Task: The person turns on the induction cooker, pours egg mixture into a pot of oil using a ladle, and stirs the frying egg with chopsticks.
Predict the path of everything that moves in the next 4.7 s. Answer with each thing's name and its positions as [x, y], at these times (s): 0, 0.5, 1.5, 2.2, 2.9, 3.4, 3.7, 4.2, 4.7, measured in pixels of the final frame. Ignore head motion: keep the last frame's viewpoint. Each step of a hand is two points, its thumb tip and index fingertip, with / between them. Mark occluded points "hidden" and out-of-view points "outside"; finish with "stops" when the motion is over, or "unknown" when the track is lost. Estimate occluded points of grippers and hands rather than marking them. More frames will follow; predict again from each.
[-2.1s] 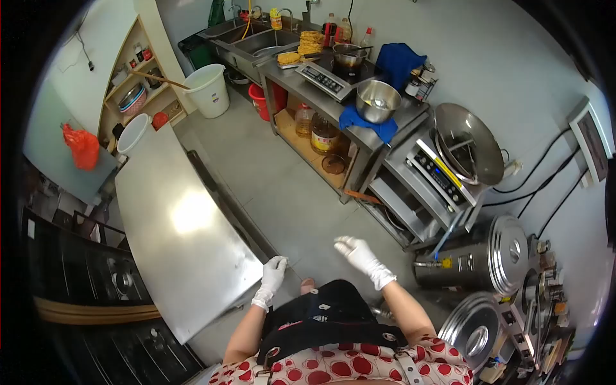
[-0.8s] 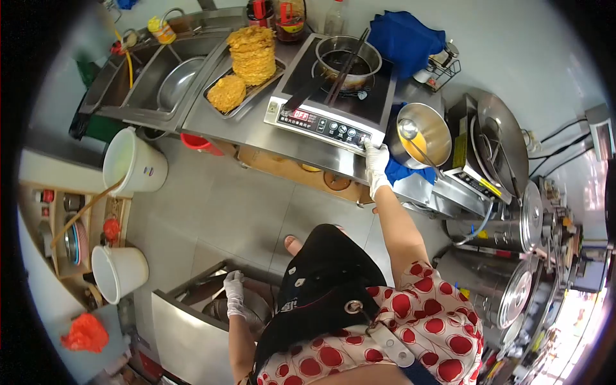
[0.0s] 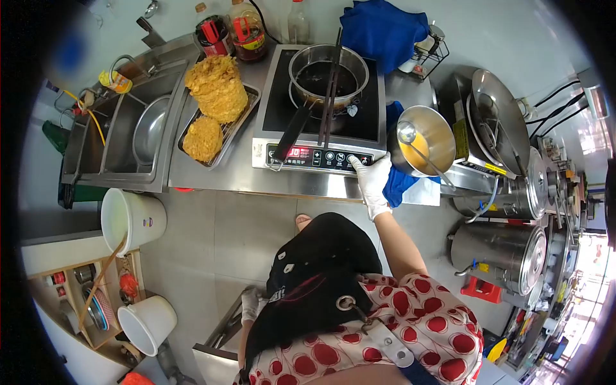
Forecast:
left hand: [256, 287]/[258, 291] [246, 247]/[248, 249] [222, 195]/[225, 198] [236, 189]/[239, 191] [259, 187]/[260, 190] [265, 148]/[262, 141] [285, 152]/[281, 137] [269, 145]/[270, 134] [237, 142]/[244, 141]
right hand: [353, 159]/[386, 153] [379, 173]/[402, 163] [331, 198]/[330, 194] [351, 208]/[348, 205] [398, 189]/[394, 186] [398, 180]/[396, 177] [395, 187]/[393, 184] [376, 186]/[375, 184] [364, 155]/[373, 133]

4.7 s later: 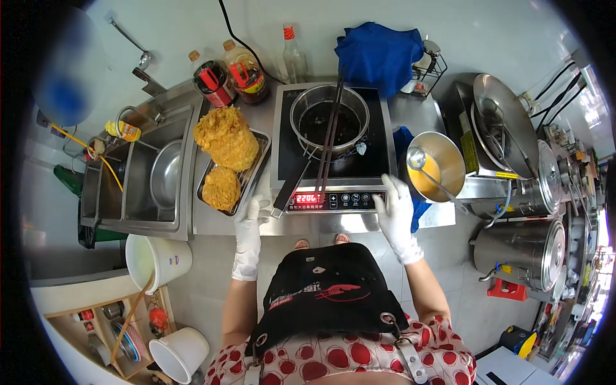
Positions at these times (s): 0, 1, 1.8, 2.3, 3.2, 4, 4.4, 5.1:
long dark chopsticks: [330, 135] [430, 140] [412, 122] [394, 98] [392, 85] [383, 76] [385, 77] [389, 78]
left hand: [256, 201]/[263, 197] [248, 215]/[254, 212] [245, 214]/[250, 211] [246, 217]/[252, 215] [250, 213]/[255, 211] stops
right hand: [376, 200]/[382, 180] [432, 133]/[423, 131] [403, 110]/[398, 113] [376, 95]/[372, 97] [386, 69]/[384, 76] [368, 64]/[371, 73] [371, 65]/[373, 75] [374, 67]/[376, 76]

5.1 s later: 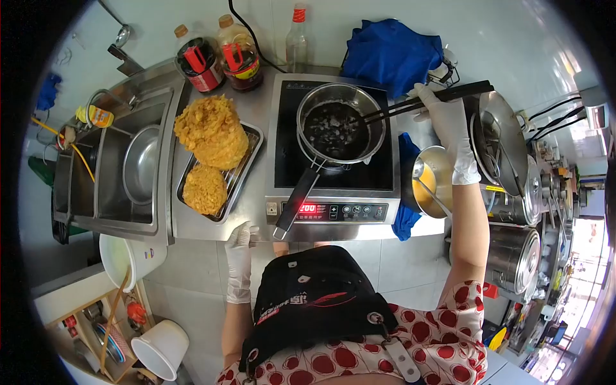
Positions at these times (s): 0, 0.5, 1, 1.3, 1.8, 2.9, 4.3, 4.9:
long dark chopsticks: [425, 100] [427, 103] [430, 94] [423, 94] [424, 96] [451, 173] [336, 211] [421, 158]
steel ladle: [427, 188] [427, 188] [427, 188] [427, 188] [427, 188] [427, 188] [427, 188] [435, 205]
right hand: [417, 87]/[415, 96] [421, 88]/[418, 98] [423, 78]/[421, 86] [416, 79]/[415, 88] [417, 81]/[416, 90] [443, 179]/[447, 163] [454, 234]/[456, 227] [454, 221]/[455, 223]

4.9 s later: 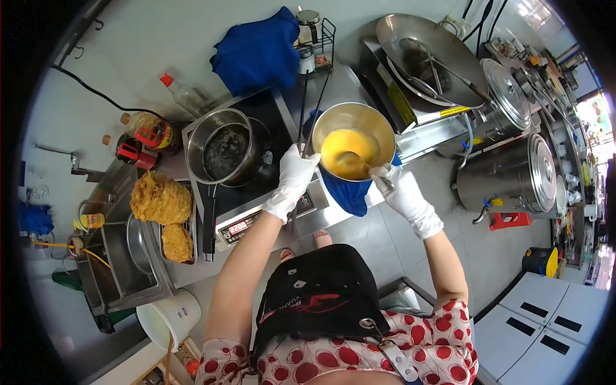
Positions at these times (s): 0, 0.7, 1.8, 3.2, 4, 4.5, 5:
long dark chopsticks: [306, 130] [209, 181] [183, 212] [214, 187] [256, 168] [310, 135] [331, 132]
steel ladle: [361, 166] [359, 158] [359, 158] [359, 158] [359, 158] [355, 149] [383, 163]
steel bowl of egg mixture: [353, 141] [351, 143] [351, 143] [351, 143] [351, 143] [357, 144] [365, 153]
left hand: [318, 156]/[310, 152] [223, 197]/[231, 193] [194, 226]/[202, 222] [228, 187]/[234, 184] [271, 174]/[271, 171] [316, 142]/[308, 135] [331, 151]/[325, 147]
right hand: [377, 174]/[380, 176] [342, 213]/[342, 212] [262, 223]/[268, 224] [267, 230]/[272, 229] [326, 219]/[333, 214] [369, 169]/[369, 162] [404, 195]/[399, 187]

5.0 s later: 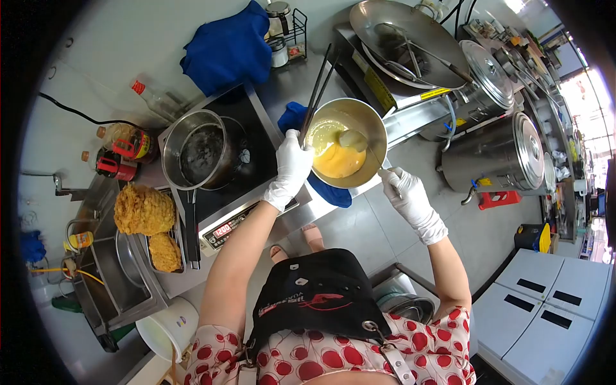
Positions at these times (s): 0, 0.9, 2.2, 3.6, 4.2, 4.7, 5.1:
long dark chopsticks: [307, 123] [289, 121] [123, 275] [114, 324] [101, 337] [107, 296] [112, 287]
steel ladle: [364, 151] [352, 151] [357, 170] [348, 151] [343, 155] stops
steel bowl of egg mixture: [345, 142] [331, 133] stops
left hand: [309, 143]/[302, 139] [291, 136]/[283, 134] [138, 276]/[141, 267] [136, 328]/[136, 315] [124, 341]/[124, 331] [124, 296]/[127, 287] [125, 281]/[127, 270]
right hand: [388, 183]/[383, 175] [397, 141]/[390, 144] [417, 167]/[406, 169] [373, 145]/[375, 148] unknown

